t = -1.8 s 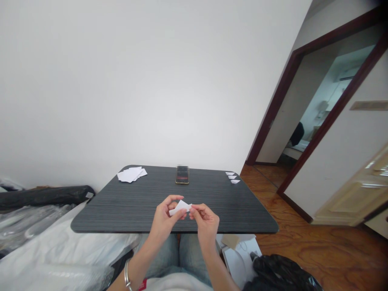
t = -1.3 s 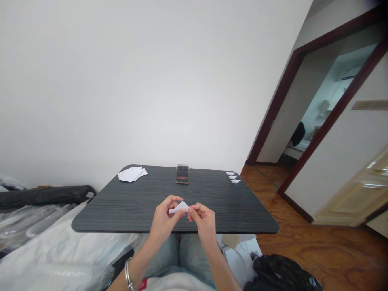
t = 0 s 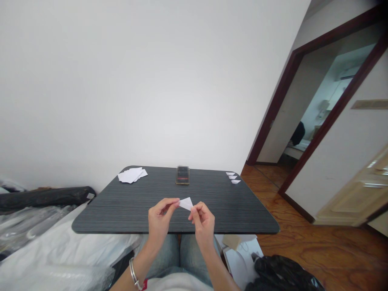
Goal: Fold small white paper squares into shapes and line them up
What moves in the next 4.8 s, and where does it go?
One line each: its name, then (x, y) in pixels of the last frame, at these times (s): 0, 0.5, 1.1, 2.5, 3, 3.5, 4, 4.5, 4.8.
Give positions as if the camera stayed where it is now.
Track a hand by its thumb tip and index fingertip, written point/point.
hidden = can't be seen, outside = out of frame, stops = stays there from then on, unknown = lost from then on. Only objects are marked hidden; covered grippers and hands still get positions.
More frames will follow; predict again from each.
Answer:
left hand: (177, 204)/(178, 201) (178, 204)/(179, 203) (178, 204)/(177, 212) (178, 205)/(178, 214) (177, 208)/(179, 201) (177, 206)/(177, 211) (179, 205)/(180, 217) (180, 210)/(184, 203) (179, 212)/(183, 207)

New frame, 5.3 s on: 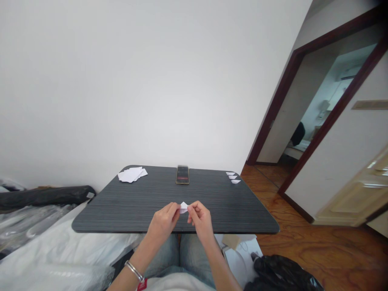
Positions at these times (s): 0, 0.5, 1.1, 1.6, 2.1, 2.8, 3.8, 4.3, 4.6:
left hand: (177, 210)/(180, 211) (180, 210)/(182, 211) (182, 209)/(185, 202) (185, 207)/(184, 203) (184, 206)/(186, 203) (184, 204)/(184, 211) (183, 203)/(180, 211) (177, 198)/(182, 207) (184, 206)/(181, 212)
right hand: (189, 206)/(189, 212) (187, 210)/(188, 208) (188, 209)/(187, 208) (190, 211)/(188, 214) (194, 210)/(191, 214) (192, 211)/(188, 208) (180, 214)/(181, 218) (183, 210)/(182, 215) (184, 209)/(184, 216)

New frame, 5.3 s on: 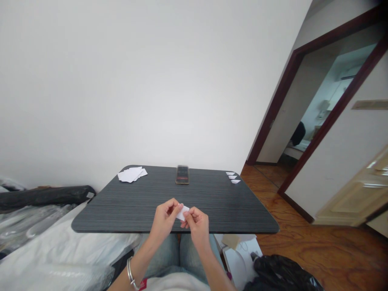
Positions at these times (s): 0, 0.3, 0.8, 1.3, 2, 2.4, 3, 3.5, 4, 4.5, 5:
small folded white paper: (182, 213) (181, 211) (183, 208) (189, 208) (187, 209) (185, 207) (185, 213) stops
left hand: (183, 205)/(179, 214) (180, 202)/(176, 214) (183, 207)/(180, 214) (182, 207)/(182, 207) (185, 214)/(187, 212) (183, 212)/(184, 210) (183, 216)/(185, 210) (182, 213)/(184, 215) (184, 210)/(180, 216) (180, 205)/(181, 208) (184, 208)/(185, 214)
right hand: (184, 210)/(185, 219) (181, 214)/(183, 224) (186, 210)/(185, 221) (195, 205)/(195, 218) (191, 206)/(192, 216) (191, 211)/(190, 205) (188, 216)/(188, 215) (188, 214)/(188, 214) (190, 210)/(191, 217) stops

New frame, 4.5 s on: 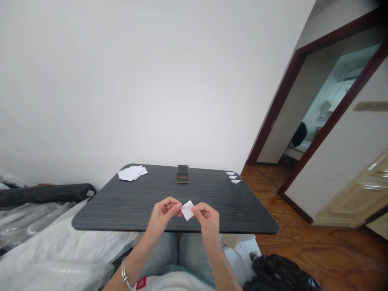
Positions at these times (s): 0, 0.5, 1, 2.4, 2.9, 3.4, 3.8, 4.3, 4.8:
left hand: (181, 204)/(182, 207) (185, 206)/(186, 213) (188, 207)/(188, 214) (188, 207)/(184, 216) (187, 207)/(184, 215) (186, 205)/(186, 216) (186, 205)/(182, 214) (185, 204)/(182, 216) (189, 208)/(184, 217)

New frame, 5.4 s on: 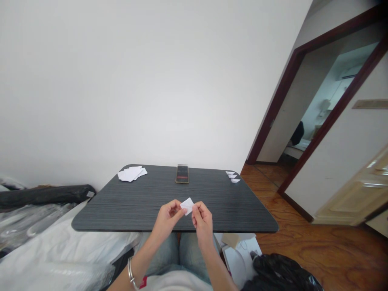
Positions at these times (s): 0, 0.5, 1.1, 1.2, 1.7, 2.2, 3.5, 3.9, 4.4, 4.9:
small folded white paper: (188, 206) (188, 205) (191, 214) (191, 214) (187, 210) stops
left hand: (186, 208)/(184, 213) (182, 208)/(185, 208) (187, 214)/(189, 213) (186, 215)/(188, 215) (184, 212)/(185, 214) (183, 209)/(182, 214) (182, 206)/(182, 205) (185, 208)/(184, 209) (186, 208)/(184, 208) (185, 207)/(182, 205)
right hand: (193, 205)/(193, 215) (190, 208)/(190, 200) (195, 210)/(195, 214) (194, 211)/(195, 214) (189, 214)/(190, 216) (192, 210)/(190, 216) (192, 207)/(193, 213) (191, 208)/(192, 214) (192, 207)/(195, 209) (190, 208)/(190, 218)

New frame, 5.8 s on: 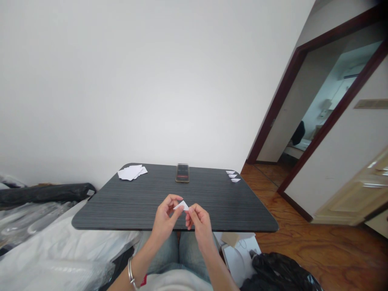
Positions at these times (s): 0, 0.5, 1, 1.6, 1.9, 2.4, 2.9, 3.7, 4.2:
right hand: (190, 207)/(188, 217) (190, 207)/(188, 215) (190, 210)/(190, 209) (188, 210)/(189, 211) (188, 210)/(190, 213) (189, 207)/(187, 211) (191, 206)/(187, 210) (189, 207)/(188, 214) (188, 207)/(188, 214)

